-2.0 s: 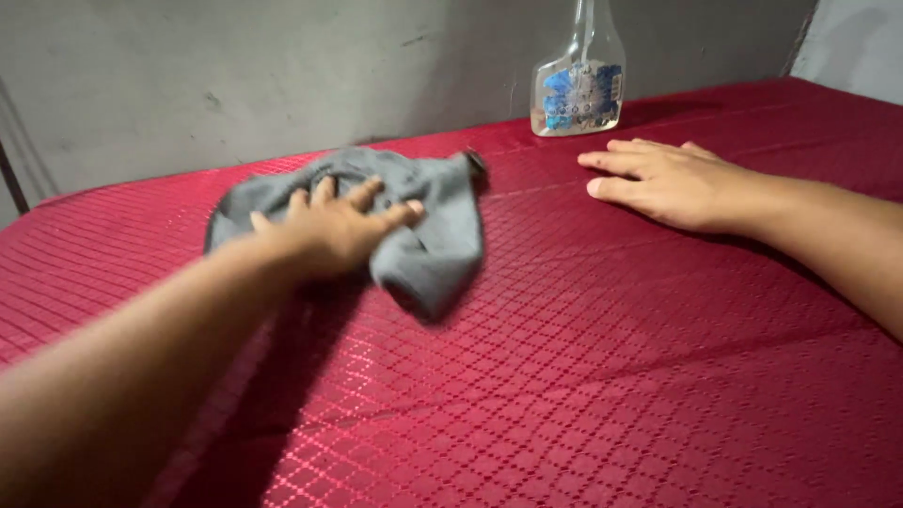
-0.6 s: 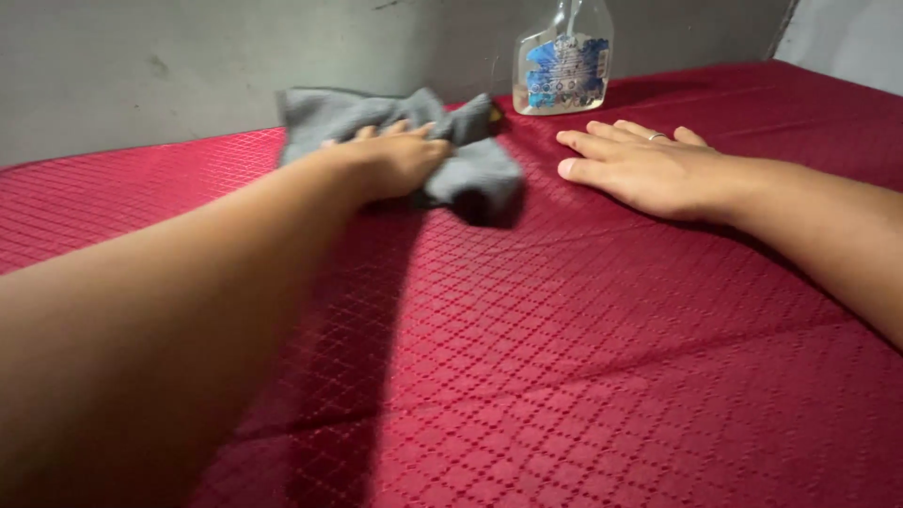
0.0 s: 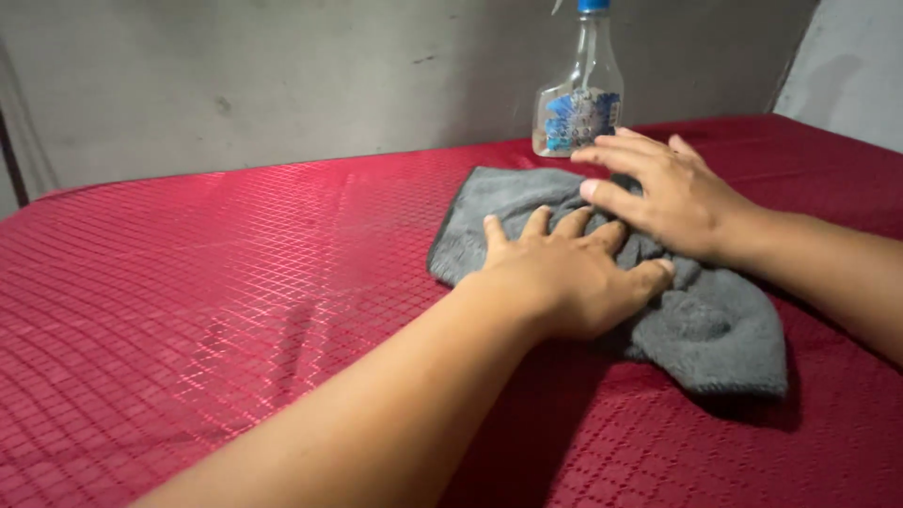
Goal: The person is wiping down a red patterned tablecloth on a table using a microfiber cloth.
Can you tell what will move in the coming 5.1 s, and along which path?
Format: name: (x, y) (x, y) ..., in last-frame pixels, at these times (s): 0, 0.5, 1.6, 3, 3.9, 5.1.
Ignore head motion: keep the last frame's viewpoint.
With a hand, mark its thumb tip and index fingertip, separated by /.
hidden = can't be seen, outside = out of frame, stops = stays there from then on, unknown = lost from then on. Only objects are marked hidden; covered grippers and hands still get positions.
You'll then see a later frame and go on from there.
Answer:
gray and yellow microfiber cloth: (610, 275) (600, 297) (551, 216) (542, 220) (553, 198) (576, 261)
left hand: (667, 274)/(618, 221) (577, 257)/(556, 246) (517, 213)/(484, 182) (514, 213)/(476, 183) (528, 197)/(533, 183) (542, 248)/(547, 224)
right hand: (597, 192)/(587, 153) (643, 267)/(625, 237) (569, 242)/(552, 191) (571, 230)/(551, 196) (567, 192)/(548, 166) (604, 248)/(569, 196)

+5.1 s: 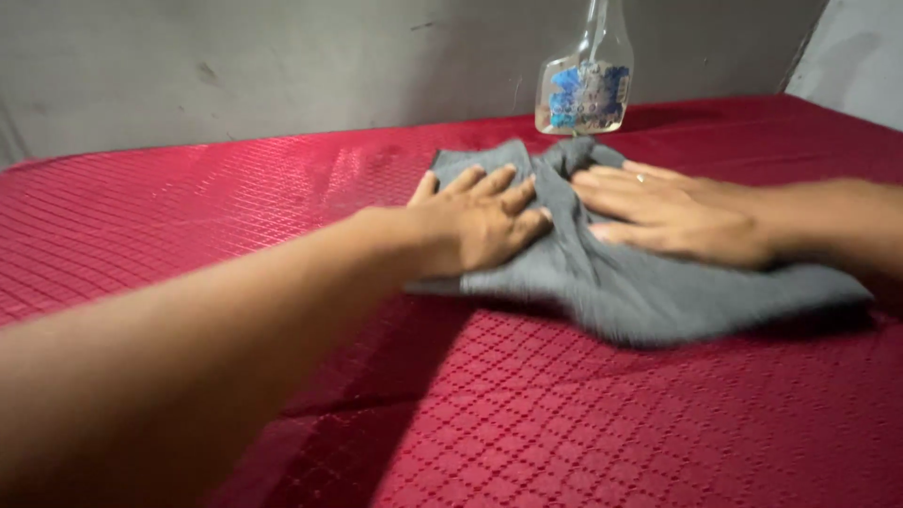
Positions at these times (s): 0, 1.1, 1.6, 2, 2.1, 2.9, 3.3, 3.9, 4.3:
gray and yellow microfiber cloth: (578, 246) (548, 225) (662, 246) (616, 190) (590, 177) (583, 316) (574, 249) (524, 207) (565, 281)
left hand: (544, 231)/(551, 208) (514, 203)/(479, 167) (632, 237)/(606, 193) (608, 205)/(606, 180) (573, 181)/(573, 165) (537, 284)/(497, 224) (530, 232)/(539, 203) (502, 202)/(488, 171) (521, 270)/(516, 228)
right hand: (607, 233)/(574, 181) (595, 243)/(555, 207) (710, 261)/(677, 209) (645, 212)/(628, 159) (625, 218)/(605, 145) (630, 302)/(587, 238) (606, 244)/(564, 193) (565, 218)/(534, 189) (608, 276)/(569, 219)

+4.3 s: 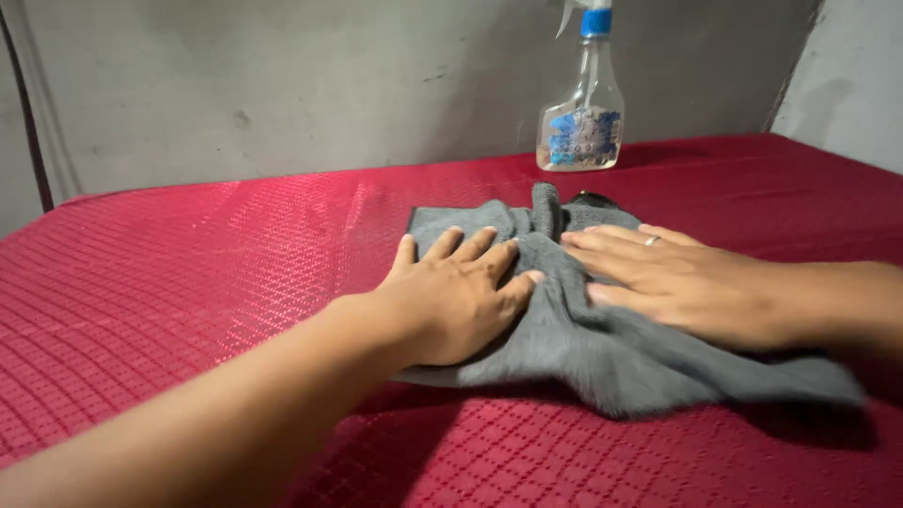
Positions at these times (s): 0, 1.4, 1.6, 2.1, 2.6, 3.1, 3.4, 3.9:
gray and yellow microfiber cloth: (567, 302) (537, 240) (560, 277) (563, 260) (527, 179) (544, 241) (566, 273) (574, 264)
left hand: (524, 292)/(519, 250) (509, 221)/(475, 188) (516, 272)/(519, 240) (525, 252)/(527, 208) (516, 185)/(504, 153) (501, 223)/(482, 196) (464, 324)/(455, 304) (431, 127)/(402, 126)
right hand: (609, 296)/(570, 241) (574, 248)/(547, 212) (605, 286)/(564, 243) (598, 252)/(556, 202) (548, 186)/(525, 161) (585, 249)/(587, 236) (693, 311)/(674, 292) (694, 144)/(684, 111)

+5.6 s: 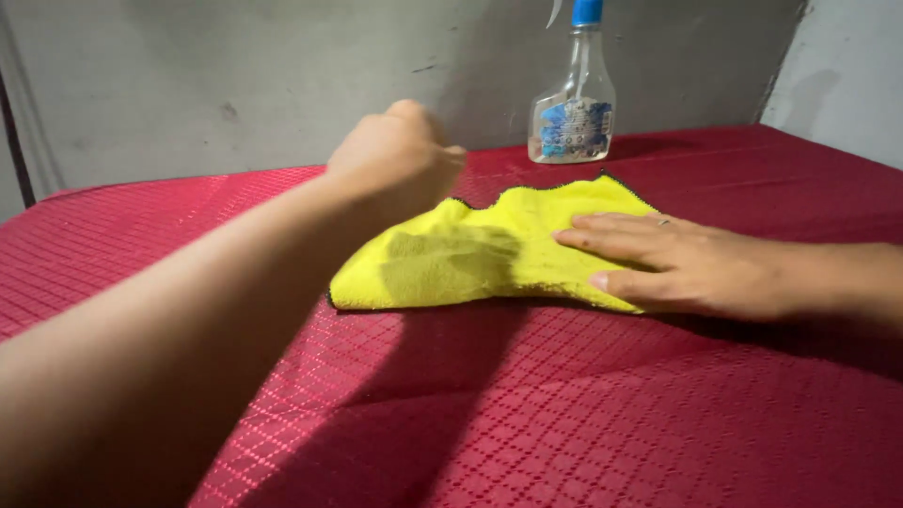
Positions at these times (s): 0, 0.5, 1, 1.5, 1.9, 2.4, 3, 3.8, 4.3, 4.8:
gray and yellow microfiber cloth: (515, 251) (526, 212) (508, 191) (532, 270) (520, 208) (511, 188) (560, 265) (516, 195) (551, 280) (531, 200)
left hand: (462, 155)/(434, 170) (512, 226)/(526, 198) (497, 200)/(465, 177) (549, 286)/(509, 246) (512, 216)/(510, 194) (506, 187)/(468, 173) (566, 284)/(534, 226) (513, 196)/(502, 188) (555, 305)/(524, 234) (520, 202)/(514, 169)
right hand: (605, 280)/(568, 231) (582, 235)/(548, 192) (552, 226)/(532, 197) (616, 305)/(563, 234) (557, 221)/(540, 177) (539, 200)/(535, 172) (650, 288)/(600, 258) (548, 202)/(532, 184) (623, 298)/(584, 237) (577, 214)/(549, 174)

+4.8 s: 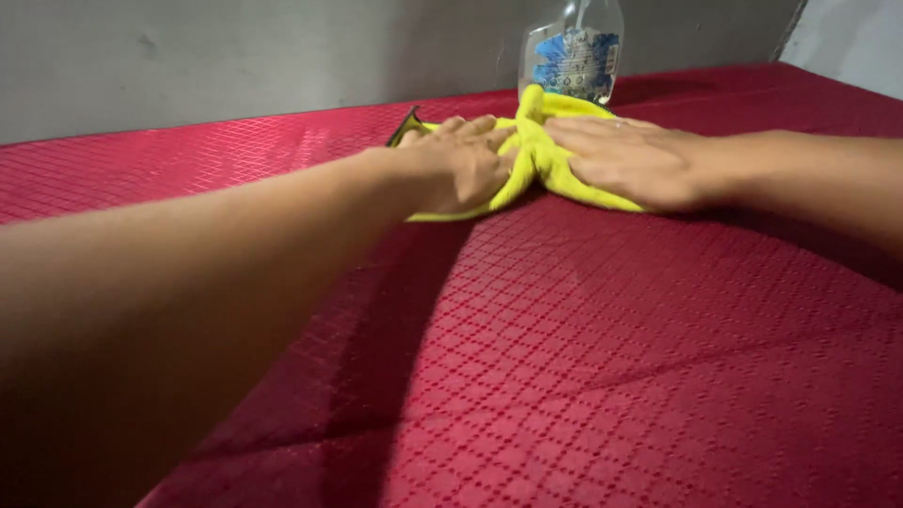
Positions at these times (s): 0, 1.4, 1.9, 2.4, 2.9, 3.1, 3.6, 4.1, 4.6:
gray and yellow microfiber cloth: (529, 155) (538, 172) (593, 145) (593, 241) (475, 173) (468, 145) (484, 190) (525, 244) (478, 141)
left hand: (518, 156)/(512, 123) (528, 171)/(517, 134) (576, 144)/(529, 115) (579, 244)/(542, 194) (467, 174)/(457, 148) (462, 150)/(456, 135) (474, 190)/(433, 169) (516, 258)/(496, 197) (468, 144)/(460, 119)
right hand: (577, 168)/(548, 127) (600, 182)/(568, 142) (632, 152)/(628, 122) (670, 254)/(627, 192) (527, 180)/(488, 145) (510, 155)/(471, 125) (524, 194)/(505, 165) (595, 265)/(534, 201) (533, 152)/(494, 123)

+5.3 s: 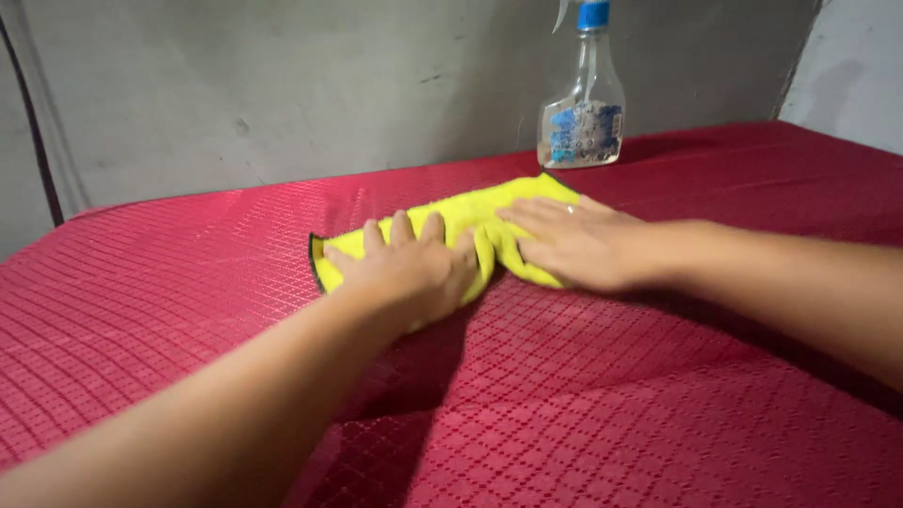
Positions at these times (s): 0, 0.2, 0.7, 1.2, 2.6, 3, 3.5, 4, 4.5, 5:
gray and yellow microfiber cloth: (477, 240) (494, 277) (473, 221) (452, 186) (469, 186) (479, 215) (562, 303) (551, 199) (545, 202) (581, 300)
left hand: (468, 239)/(427, 221) (472, 286)/(445, 240) (466, 232)/(462, 192) (449, 206)/(444, 198) (464, 198)/(464, 182) (455, 247)/(463, 215) (546, 319)/(533, 249) (529, 203)/(519, 171) (529, 194)/(500, 172) (562, 303)/(523, 247)
right hand: (524, 244)/(509, 211) (558, 283)/(524, 236) (529, 232)/(500, 197) (488, 193)/(476, 167) (503, 190)/(495, 163) (520, 228)/(524, 198) (649, 339)/(608, 300) (588, 197)/(588, 171) (578, 194)/(580, 172) (671, 319)/(616, 260)

